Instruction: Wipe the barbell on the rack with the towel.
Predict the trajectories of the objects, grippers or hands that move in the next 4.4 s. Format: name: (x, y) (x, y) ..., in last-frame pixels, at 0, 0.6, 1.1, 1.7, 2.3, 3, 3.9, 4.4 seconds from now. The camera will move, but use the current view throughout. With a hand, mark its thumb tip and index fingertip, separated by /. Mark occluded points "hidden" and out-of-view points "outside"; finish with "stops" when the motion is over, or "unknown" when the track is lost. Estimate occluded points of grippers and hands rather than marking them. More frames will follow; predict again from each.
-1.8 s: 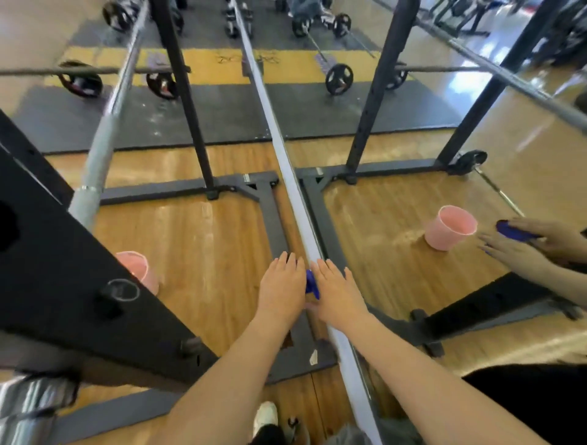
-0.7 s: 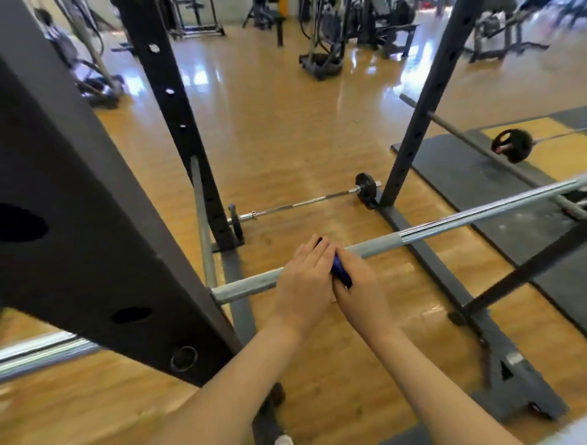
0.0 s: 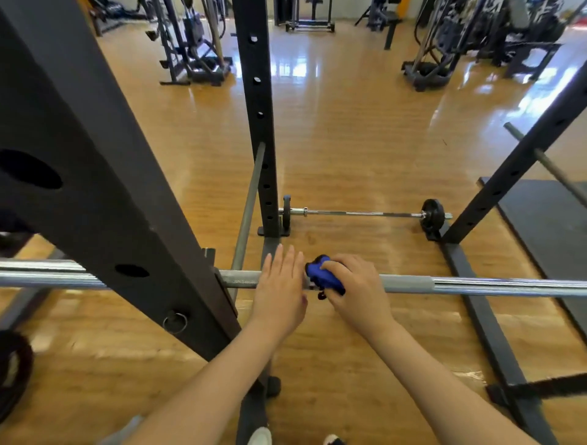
blue towel: (324, 276) (372, 291) (369, 301) (380, 288) (399, 295) (372, 287) stops
left hand: (307, 285)/(300, 240) (347, 269)/(355, 242) (346, 272)/(355, 245) (347, 268)/(353, 244) (339, 271)/(350, 249) (330, 290)/(340, 267) (348, 269)/(357, 240) (316, 288)/(326, 259)
right hand: (328, 287)/(325, 269) (361, 295)/(363, 270) (351, 262)/(364, 230) (387, 258)/(386, 243) (408, 274)/(399, 258) (368, 302)/(364, 270) (361, 296)/(370, 272) (364, 295)/(367, 271)

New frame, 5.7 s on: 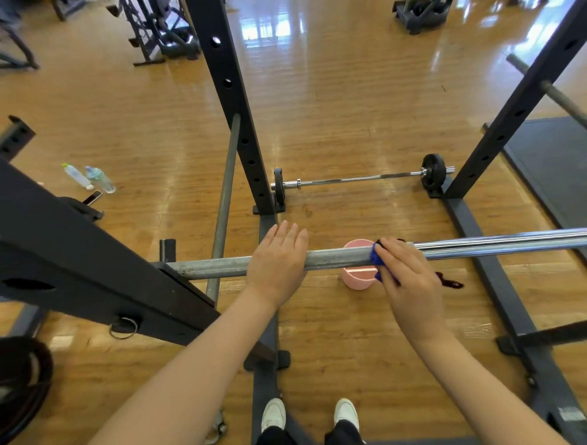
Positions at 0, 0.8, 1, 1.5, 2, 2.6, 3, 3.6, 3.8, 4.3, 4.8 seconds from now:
blue towel: (380, 261) (357, 264) (389, 263) (372, 265) (375, 264) (353, 264) (363, 265) (360, 266) (325, 278) (349, 269) (353, 271)
left hand: (292, 281)/(293, 244) (294, 254)/(303, 223) (274, 281)/(282, 242) (278, 258)/(297, 227) (283, 256)/(301, 217) (298, 256)/(299, 217) (294, 252)/(299, 217) (293, 251)/(299, 217) (292, 252)/(297, 219) (286, 252)/(293, 224) (288, 253)/(293, 224)
right hand: (384, 263)/(382, 244) (362, 268)/(356, 248) (394, 259)/(394, 244) (375, 260)/(376, 245) (379, 259)/(380, 245) (352, 260)/(353, 244) (370, 259)/(368, 244) (360, 264)/(358, 245) (332, 274)/(324, 251) (356, 267)/(349, 247) (359, 267)/(353, 249)

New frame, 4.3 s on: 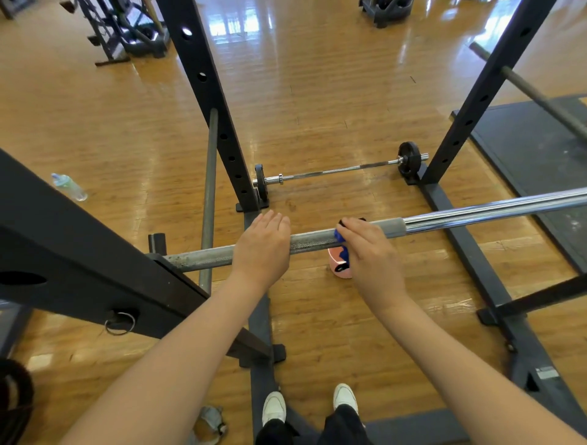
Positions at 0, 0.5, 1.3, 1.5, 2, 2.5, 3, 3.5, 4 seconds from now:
blue towel: (343, 248) (347, 249) (381, 238) (373, 244) (395, 245) (373, 240) (354, 244) (332, 250) (317, 252)
left hand: (281, 237)/(285, 209) (283, 238)/(285, 209) (227, 252)/(246, 216) (227, 254)/(247, 218) (236, 249)/(246, 211) (236, 247)/(247, 213) (237, 249)/(245, 217) (233, 250)/(242, 226) (234, 247)/(240, 218)
right hand: (349, 246)/(342, 226) (353, 245)/(346, 228) (390, 234)/(383, 218) (378, 246)/(373, 224) (403, 233)/(397, 217) (375, 235)/(373, 220) (357, 238)/(355, 225) (335, 248)/(331, 230) (320, 251)/(314, 233)

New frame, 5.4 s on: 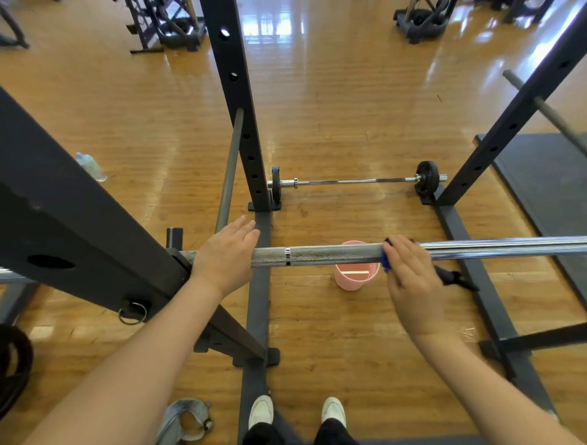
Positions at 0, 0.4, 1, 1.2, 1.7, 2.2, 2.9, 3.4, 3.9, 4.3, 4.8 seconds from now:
blue towel: (387, 261) (396, 257) (400, 256) (343, 265) (351, 257) (369, 260) (348, 261) (383, 259) (385, 263) (350, 257) (398, 260)
left hand: (251, 252)/(259, 221) (252, 252)/(259, 219) (253, 252)/(262, 220) (253, 253)/(261, 221) (236, 273)/(247, 233) (249, 250)/(258, 212) (249, 247)/(258, 213) (233, 266)/(249, 231) (239, 252)/(267, 217) (241, 251)/(265, 212) (244, 248)/(267, 210)
right hand: (393, 254)/(387, 240) (402, 264)/(397, 241) (408, 262)/(399, 243) (350, 276)/(340, 249) (358, 269)/(349, 245) (369, 254)/(362, 244) (352, 271)/(342, 244) (386, 272)/(376, 244) (386, 268)/(379, 239) (347, 244)/(338, 224) (400, 270)/(394, 237)

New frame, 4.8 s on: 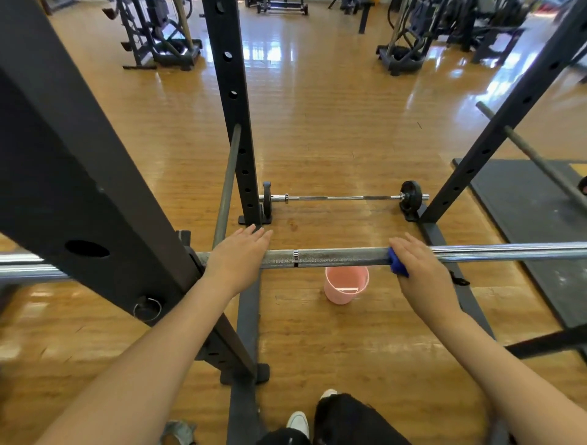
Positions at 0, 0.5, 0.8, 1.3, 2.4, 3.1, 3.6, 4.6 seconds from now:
blue towel: (397, 263) (387, 264) (360, 269) (390, 275) (355, 278) (351, 272) (334, 271) (382, 274)
left hand: (251, 252)/(274, 216) (253, 252)/(273, 218) (253, 253)/(271, 221) (255, 252)/(271, 222) (257, 248)/(272, 218) (257, 247)/(271, 224) (253, 247)/(266, 231) (256, 247)/(267, 234)
right hand: (399, 274)/(393, 242) (390, 277)/(384, 245) (368, 277)/(359, 246) (381, 267)/(397, 231) (350, 272)/(342, 246) (362, 283)/(355, 239) (350, 273)/(345, 247) (397, 275)/(385, 245)

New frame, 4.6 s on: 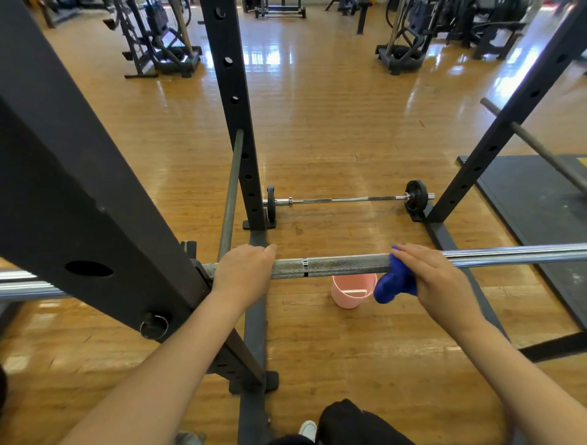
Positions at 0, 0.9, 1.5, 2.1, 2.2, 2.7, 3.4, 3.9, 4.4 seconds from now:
blue towel: (395, 280) (340, 290) (360, 281) (355, 286) (367, 297) (322, 294) (335, 301) (325, 255) (296, 276)
left hand: (264, 256)/(274, 242) (258, 272)/(267, 266) (247, 277)/(264, 242) (260, 261)/(276, 231) (260, 261)/(276, 231) (262, 261)/(277, 233) (251, 277)/(262, 248) (251, 311)/(235, 255) (249, 315)/(229, 274)
right hand: (411, 281)/(398, 250) (355, 284)/(348, 253) (357, 284)/(367, 250) (367, 271)/(359, 250) (398, 269)/(385, 248) (334, 272)/(325, 251) (351, 266)/(341, 257) (304, 289)/(298, 266) (306, 288)/(292, 263)

